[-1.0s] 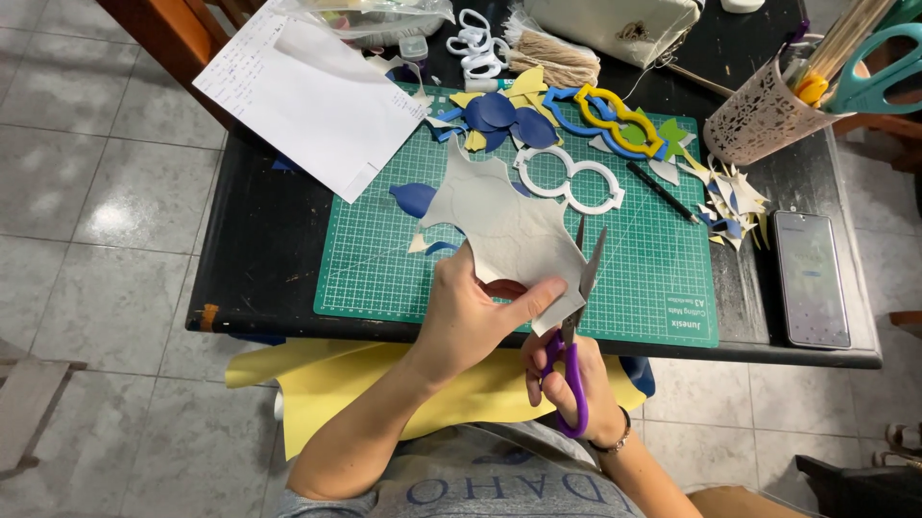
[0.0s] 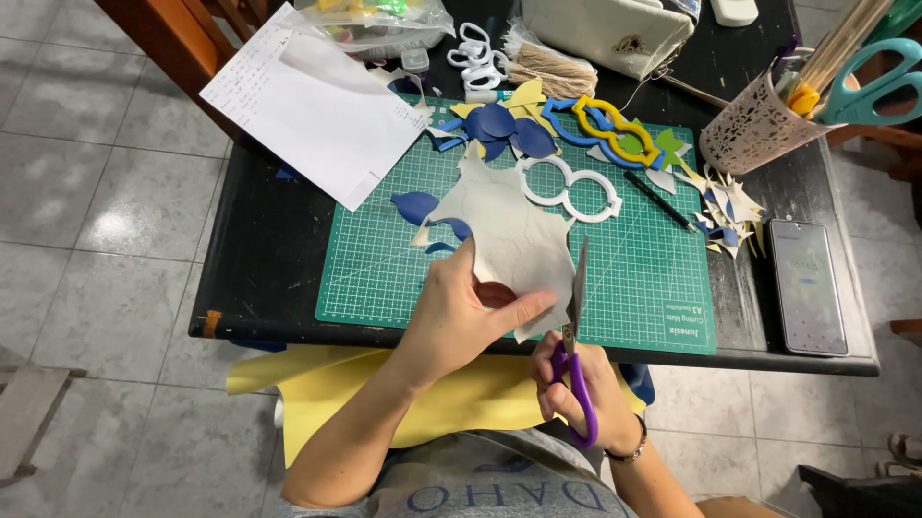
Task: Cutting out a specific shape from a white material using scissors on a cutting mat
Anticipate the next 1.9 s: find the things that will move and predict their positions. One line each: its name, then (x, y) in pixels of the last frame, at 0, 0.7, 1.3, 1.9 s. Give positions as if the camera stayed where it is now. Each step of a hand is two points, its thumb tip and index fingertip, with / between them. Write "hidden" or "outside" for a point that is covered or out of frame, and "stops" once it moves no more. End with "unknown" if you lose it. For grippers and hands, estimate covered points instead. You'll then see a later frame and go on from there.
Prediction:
white material sheet: (513, 245) (516, 238) (528, 241) (532, 238)
right hand: (551, 389)/(548, 387) (555, 391)/(552, 385) (562, 395)/(553, 385) (563, 403)/(562, 400)

